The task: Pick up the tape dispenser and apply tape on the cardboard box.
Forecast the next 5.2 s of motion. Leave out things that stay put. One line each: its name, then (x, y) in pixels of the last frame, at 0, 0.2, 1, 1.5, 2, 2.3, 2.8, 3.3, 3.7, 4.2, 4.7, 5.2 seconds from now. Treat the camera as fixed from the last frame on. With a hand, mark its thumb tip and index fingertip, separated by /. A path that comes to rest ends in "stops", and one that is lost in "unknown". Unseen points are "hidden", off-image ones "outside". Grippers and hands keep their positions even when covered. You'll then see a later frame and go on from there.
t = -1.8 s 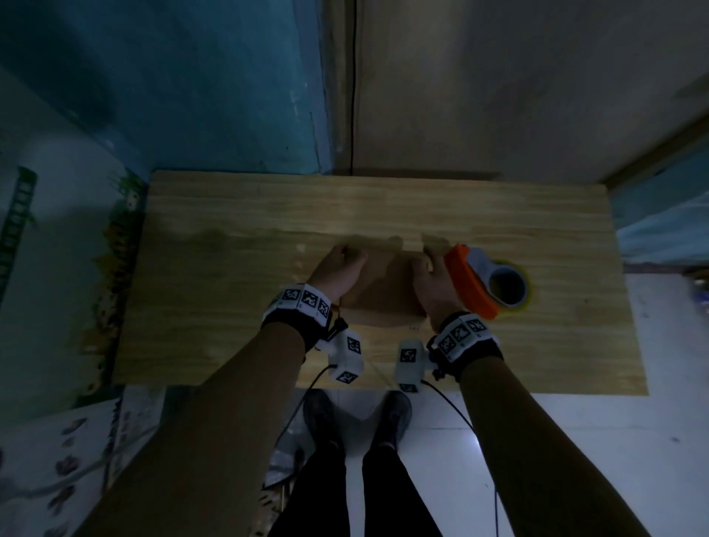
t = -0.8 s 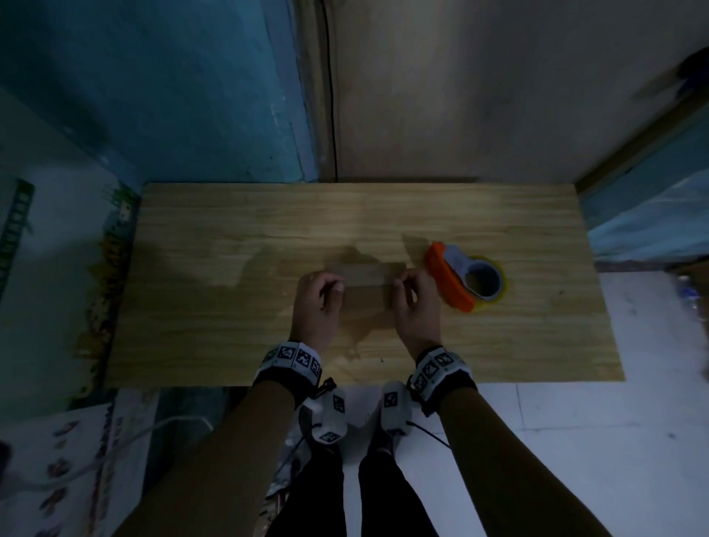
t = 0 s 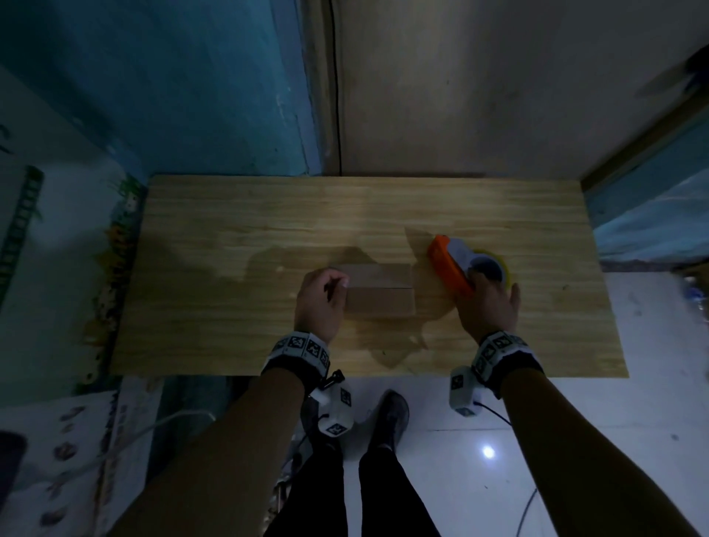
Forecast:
small brown cardboard box: (376, 290) (374, 290) (371, 298) (363, 300) (365, 303) (365, 303) (364, 304) (358, 307) (355, 308) (355, 307) (356, 308) (371, 307)
orange tape dispenser with tape roll: (465, 267) (448, 251) (368, 267) (365, 269) (348, 273) (339, 274) (335, 276) (335, 280) (334, 281) (334, 282) (334, 282) (343, 280)
left hand: (342, 279)/(346, 281) (342, 278)/(346, 281) (338, 281)/(340, 274) (328, 282)/(333, 277) (323, 297)/(331, 293) (323, 297)/(324, 293) (320, 302)/(329, 299) (324, 306)/(330, 305) (326, 291)/(325, 281) (326, 295)/(331, 285) (324, 307)/(338, 316) (343, 301)/(342, 291)
right hand: (460, 288)/(469, 275) (448, 271)/(457, 264) (371, 251)/(393, 269) (369, 252)/(388, 270) (346, 254)/(378, 271) (336, 256)/(370, 272) (332, 257)/(367, 273) (331, 261)/(364, 276) (332, 262)/(363, 277) (332, 262)/(363, 277) (332, 264)/(362, 277) (336, 266)/(371, 275)

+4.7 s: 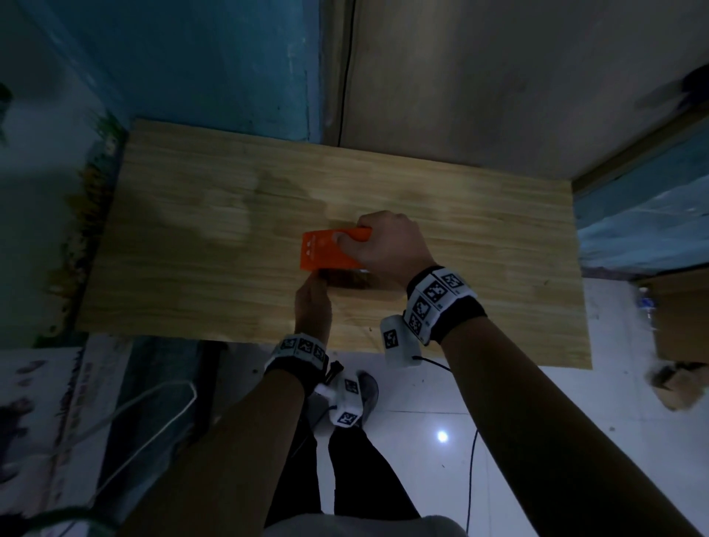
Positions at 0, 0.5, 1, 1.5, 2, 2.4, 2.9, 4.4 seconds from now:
small brown cardboard box: (352, 280) (367, 281) (379, 284) (376, 270) (380, 273) (389, 275) (390, 277) (390, 282)
orange tape dispenser with tape roll: (337, 250) (347, 250) (394, 262) (443, 275) (470, 286) (491, 298) (496, 317) (470, 301)
left hand: (318, 277)/(333, 287) (339, 273)/(337, 264) (342, 268)/(337, 252) (346, 269)/(337, 252) (346, 271)/(338, 252) (350, 272)/(343, 253) (354, 272)/(348, 255) (373, 255)/(349, 249)
right hand: (335, 232)/(364, 249) (339, 234)/(372, 248) (394, 241)/(426, 271) (446, 262)/(469, 286) (457, 279)/(492, 302) (484, 289)/(509, 311) (491, 311)/(506, 325) (453, 288)/(489, 301)

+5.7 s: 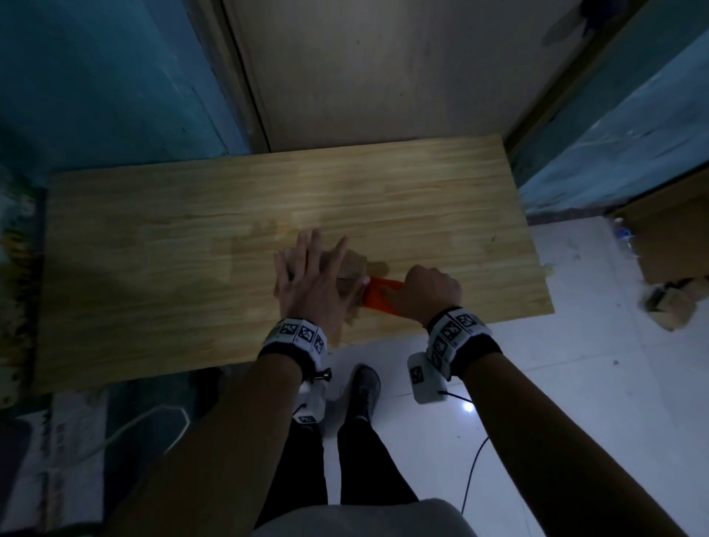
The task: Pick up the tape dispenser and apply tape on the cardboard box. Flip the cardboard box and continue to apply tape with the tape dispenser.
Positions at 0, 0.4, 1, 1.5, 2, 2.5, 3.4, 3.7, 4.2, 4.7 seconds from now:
small brown cardboard box: (343, 275) (321, 277) (323, 274) (320, 272) (319, 271) (299, 256) (306, 272) stops
orange tape dispenser with tape roll: (390, 297) (392, 295) (405, 266) (406, 272) (406, 272) (406, 272) (406, 272) (387, 262) (390, 261) (380, 228)
left hand: (365, 272)/(345, 235) (368, 273)/(344, 234) (369, 298)/(354, 237) (302, 267)/(291, 268) (278, 243)/(282, 273) (249, 242)/(254, 242) (276, 269)/(277, 261) stops
right hand: (375, 285)/(412, 299) (384, 283)/(417, 300) (406, 287)/(409, 275) (341, 261)/(364, 246) (334, 260)/(350, 248) (320, 280)/(331, 245) (326, 277)/(328, 254) (373, 256)/(396, 257) (388, 280)/(396, 269) (388, 238)/(405, 239)

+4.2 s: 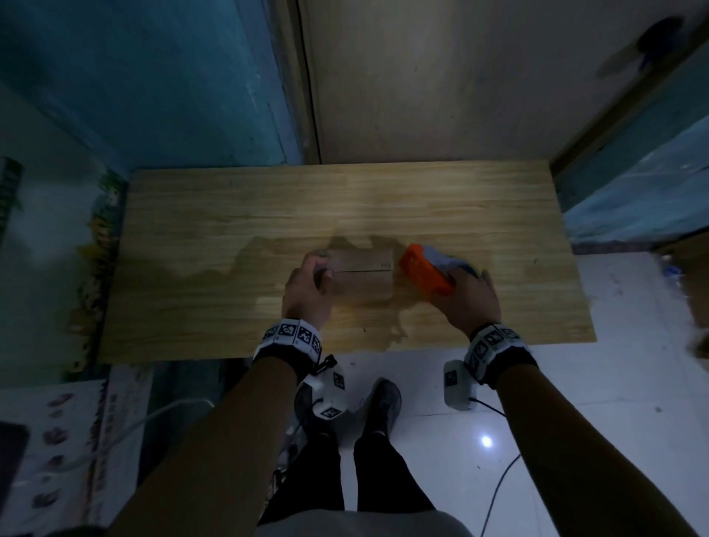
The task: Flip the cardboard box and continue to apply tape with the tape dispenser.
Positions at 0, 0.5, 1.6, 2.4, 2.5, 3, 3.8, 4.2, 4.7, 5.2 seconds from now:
small brown cardboard box: (358, 276) (357, 277) (343, 286) (350, 289) (352, 290) (359, 290) stops
orange tape dispenser with tape roll: (435, 271) (432, 237) (340, 258) (319, 261) (321, 261) (330, 262) stops
left hand: (326, 269)/(328, 263) (326, 269)/(329, 263) (304, 262)/(319, 266) (305, 280)/(307, 282) (301, 276)/(309, 281) (311, 289)/(321, 293) (319, 297)/(330, 297) (327, 289)/(331, 295) (333, 290)/(326, 281) (328, 286)/(329, 274)
right hand: (430, 290)/(438, 280) (437, 248)/(453, 250) (335, 244)/(372, 258) (316, 250)/(360, 259) (318, 250)/(362, 259) (325, 251)/(363, 255) (318, 251)/(356, 249) stops

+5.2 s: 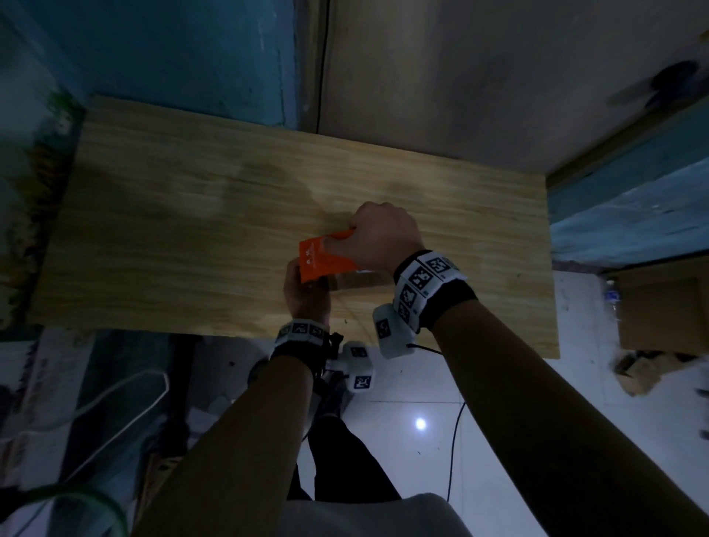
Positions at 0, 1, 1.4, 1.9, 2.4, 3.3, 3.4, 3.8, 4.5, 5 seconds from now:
small brown cardboard box: (353, 280) (354, 281) (357, 280) (362, 263) (352, 264) (355, 283) stops
orange tape dispenser with tape roll: (332, 256) (333, 256) (335, 255) (435, 230) (401, 248) (359, 227) (356, 227) (357, 229) (361, 242) (379, 249)
left hand: (317, 271)/(321, 259) (369, 294)/(353, 268) (365, 289)/(362, 265) (356, 291)/(336, 244) (343, 281)/(313, 225) (303, 204)/(334, 227) (296, 205)/(335, 225) (312, 232)/(332, 242) (325, 242)/(327, 256) (301, 234)/(315, 250)
right hand: (318, 238)/(359, 242) (320, 235)/(358, 236) (322, 241)/(358, 231) (427, 217)/(468, 231) (392, 232)/(427, 251) (354, 210)/(384, 234) (351, 208)/(382, 231) (351, 209)/(377, 233) (357, 215)/(366, 237) (371, 228)/(393, 249)

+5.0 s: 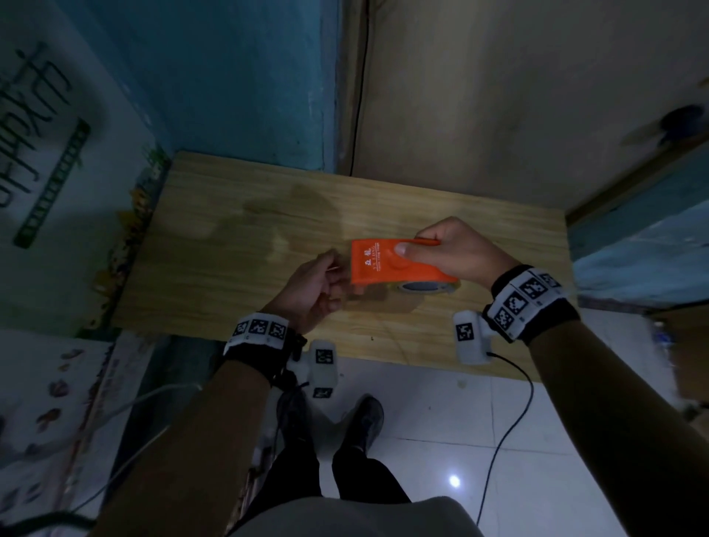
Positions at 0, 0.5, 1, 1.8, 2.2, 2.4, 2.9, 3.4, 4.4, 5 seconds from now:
orange tape dispenser with tape roll: (400, 264) (400, 264) (391, 268) (420, 292) (445, 277) (442, 262) (414, 253) (399, 260) (380, 261) (382, 261)
left hand: (336, 251)/(346, 264) (352, 253)/(360, 267) (342, 254)/(349, 259) (328, 261)/(326, 277) (314, 250)/(319, 256) (308, 238)/(316, 247) (306, 256)/(311, 258) (303, 263)/(306, 266) (300, 285)/(307, 282) (318, 277)/(327, 280)
right hand: (393, 245)/(413, 264) (397, 248)/(414, 267) (389, 255)/(411, 275) (419, 278)/(430, 303) (442, 265)/(455, 287) (436, 246)/(456, 272) (401, 242)/(426, 257) (385, 250)/(413, 263) (368, 249)/(403, 257) (369, 247)/(405, 259)

